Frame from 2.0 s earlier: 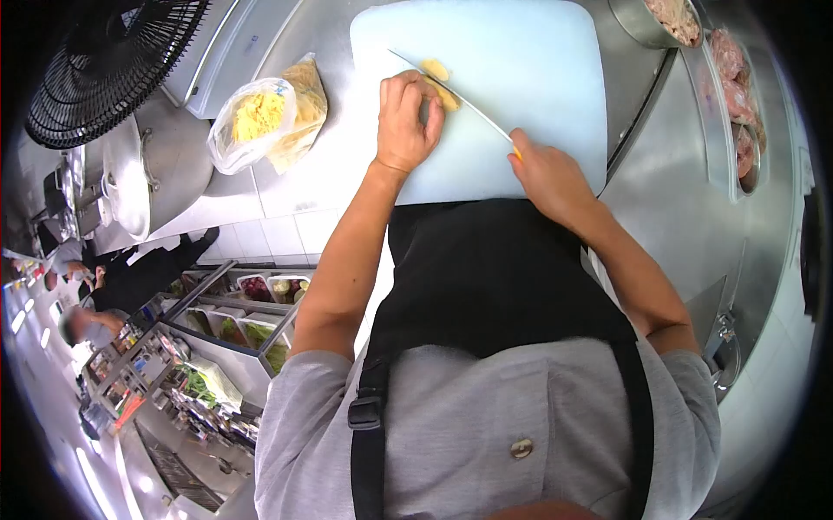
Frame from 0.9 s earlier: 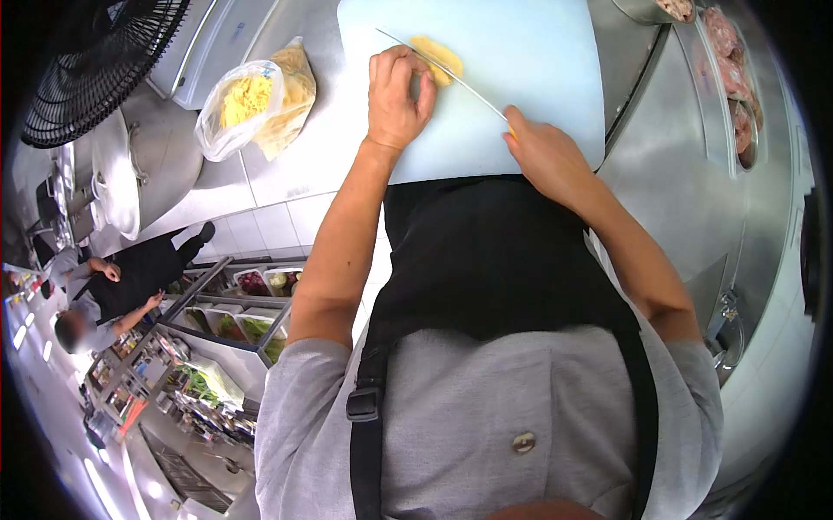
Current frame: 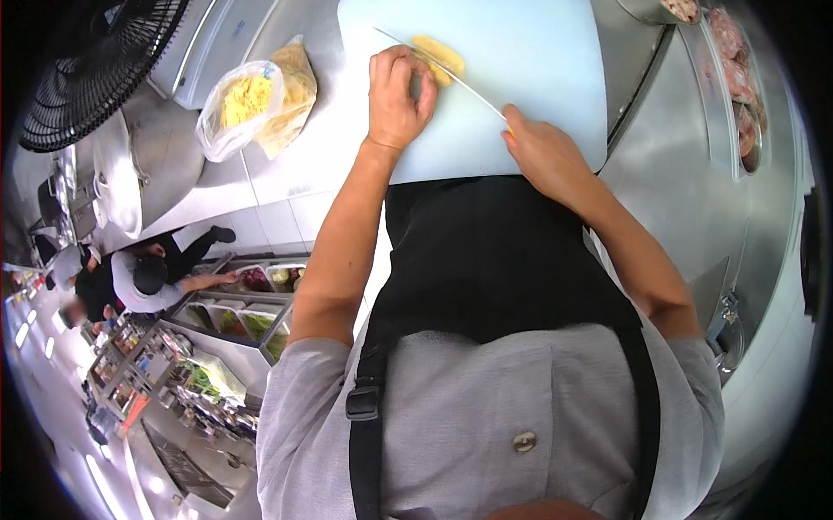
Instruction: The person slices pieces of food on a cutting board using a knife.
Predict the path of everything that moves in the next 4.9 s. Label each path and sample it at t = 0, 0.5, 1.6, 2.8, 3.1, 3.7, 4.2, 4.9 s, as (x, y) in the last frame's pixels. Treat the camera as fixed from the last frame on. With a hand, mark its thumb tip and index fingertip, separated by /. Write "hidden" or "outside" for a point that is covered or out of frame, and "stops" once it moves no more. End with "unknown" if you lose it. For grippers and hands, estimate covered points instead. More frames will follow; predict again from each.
right hand: (507, 143)/(518, 134) (518, 145)/(529, 134) (518, 144)/(531, 133) (497, 126)/(504, 115) (492, 117)/(490, 99) (439, 66)/(441, 59) (447, 50)/(451, 48) (297, 174)/(296, 153)

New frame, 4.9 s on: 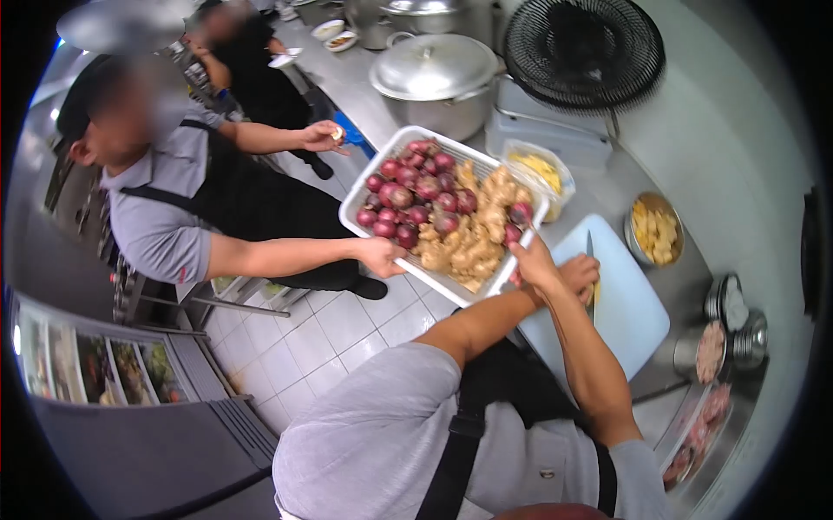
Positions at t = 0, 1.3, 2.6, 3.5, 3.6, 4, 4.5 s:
knife with yellow handle: (590, 247) (590, 247) (587, 316) (596, 324) (596, 324) (595, 316) (592, 313)
right hand: (510, 242)/(516, 234) (504, 227)/(509, 232) (583, 345)/(590, 346) (601, 290)/(604, 286) (603, 286)/(609, 281) (590, 343)/(596, 337) (589, 337)/(594, 335)

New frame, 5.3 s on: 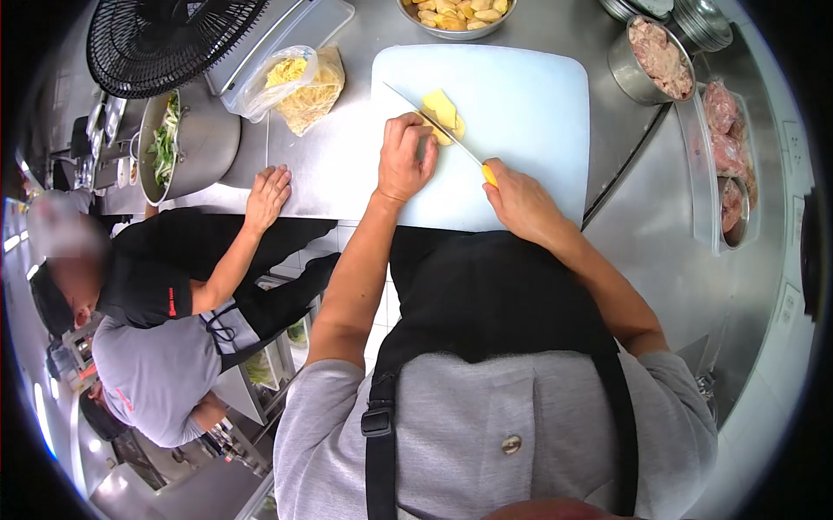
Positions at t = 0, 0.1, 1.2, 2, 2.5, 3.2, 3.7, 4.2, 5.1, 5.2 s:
knife with yellow handle: (469, 151) (468, 151) (479, 153) (488, 170) (487, 169) (471, 155) (482, 159) (489, 163) stops
right hand: (485, 185)/(493, 174) (485, 184)/(494, 176) (507, 192)/(516, 185) (526, 217)/(530, 196) (524, 216)/(529, 200) (500, 193)/(508, 188) (508, 201)/(517, 192) (521, 211)/(530, 200) stops

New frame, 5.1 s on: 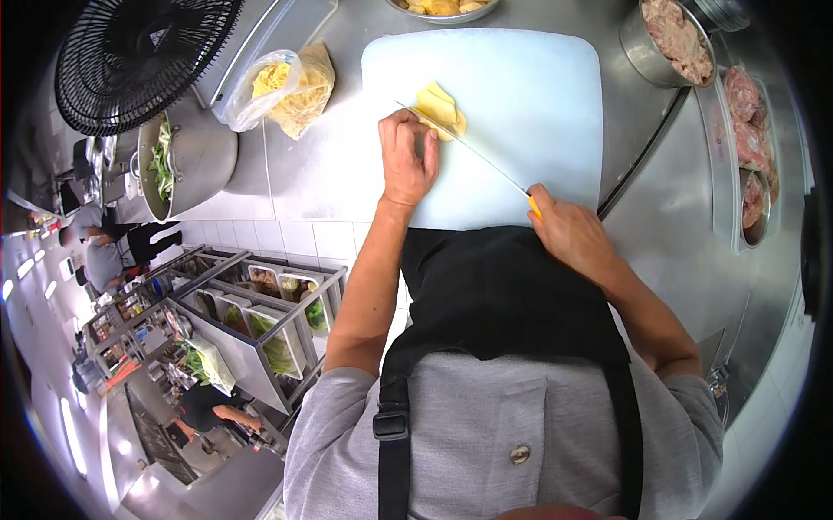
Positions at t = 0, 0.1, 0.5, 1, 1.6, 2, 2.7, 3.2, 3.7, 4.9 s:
knife with yellow handle: (493, 165) (491, 165) (481, 156) (480, 152) (488, 161) (497, 166) (494, 167) (485, 158) (494, 168) (479, 155)
right hand: (531, 215)/(540, 204) (530, 213)/(540, 203) (520, 203)/(528, 196) (510, 197)/(518, 187) (520, 206)/(531, 197) (532, 215)/(544, 205) (531, 213)/(542, 206) (516, 202)/(527, 193) (531, 215)/(543, 207) (513, 198)/(521, 189)

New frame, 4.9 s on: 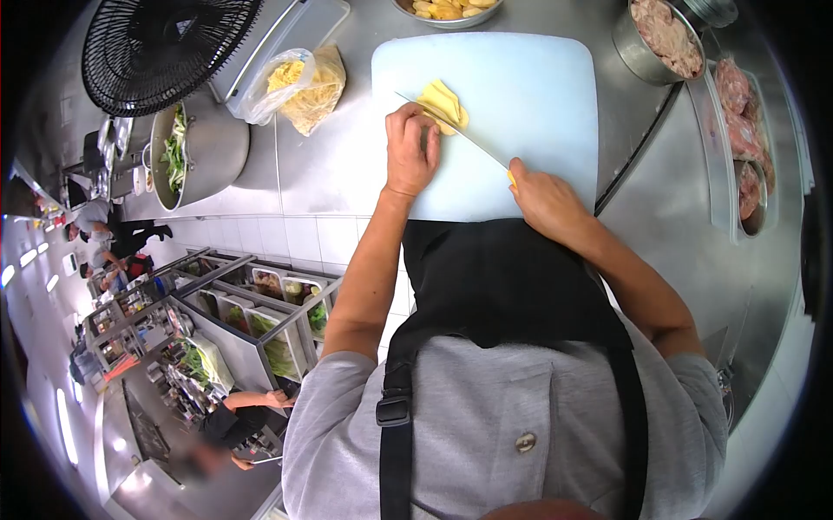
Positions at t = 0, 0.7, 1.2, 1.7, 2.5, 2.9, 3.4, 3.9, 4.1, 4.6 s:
peeled ginger piece: (441, 123) (438, 126) (437, 126) (439, 124) (427, 134) (427, 134) (439, 124) (435, 128) (431, 126) (437, 122)
left hand: (434, 129)/(431, 122) (433, 130)/(428, 121) (434, 130)/(427, 123) (437, 118)/(433, 104) (399, 143)/(388, 132) (410, 128)/(402, 130) (429, 124)/(420, 115) (433, 133)/(427, 130) stops
right hand: (512, 188)/(520, 179) (456, 100)/(468, 80) (521, 190)/(523, 170) (516, 187)/(522, 172) (515, 183)/(518, 166) (505, 186)/(514, 170) (497, 178)/(507, 168) stops

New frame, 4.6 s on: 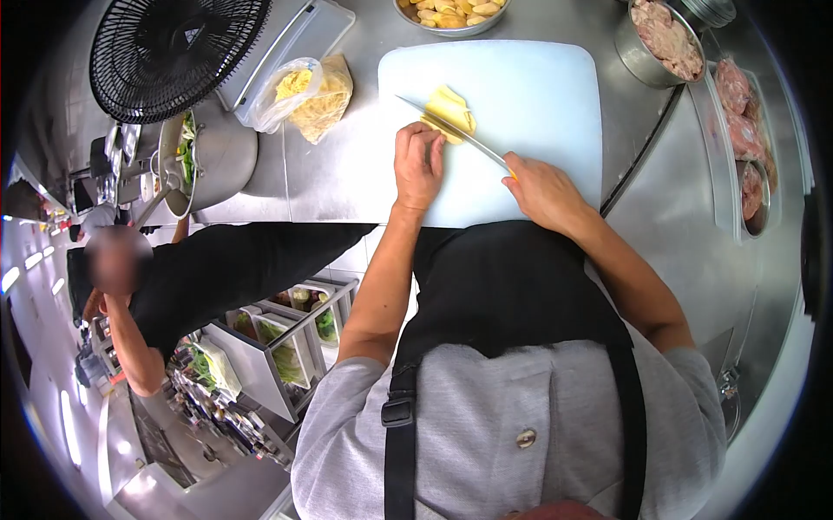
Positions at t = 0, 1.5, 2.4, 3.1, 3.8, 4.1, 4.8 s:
knife with yellow handle: (479, 146) (497, 159) (481, 146) (469, 141) (484, 149) stops
right hand: (507, 180)/(514, 170) (535, 203)/(539, 189) (511, 186)/(515, 177) (495, 173)/(500, 165) (518, 188)/(527, 179) (520, 191)/(528, 182) (515, 189)/(520, 180)

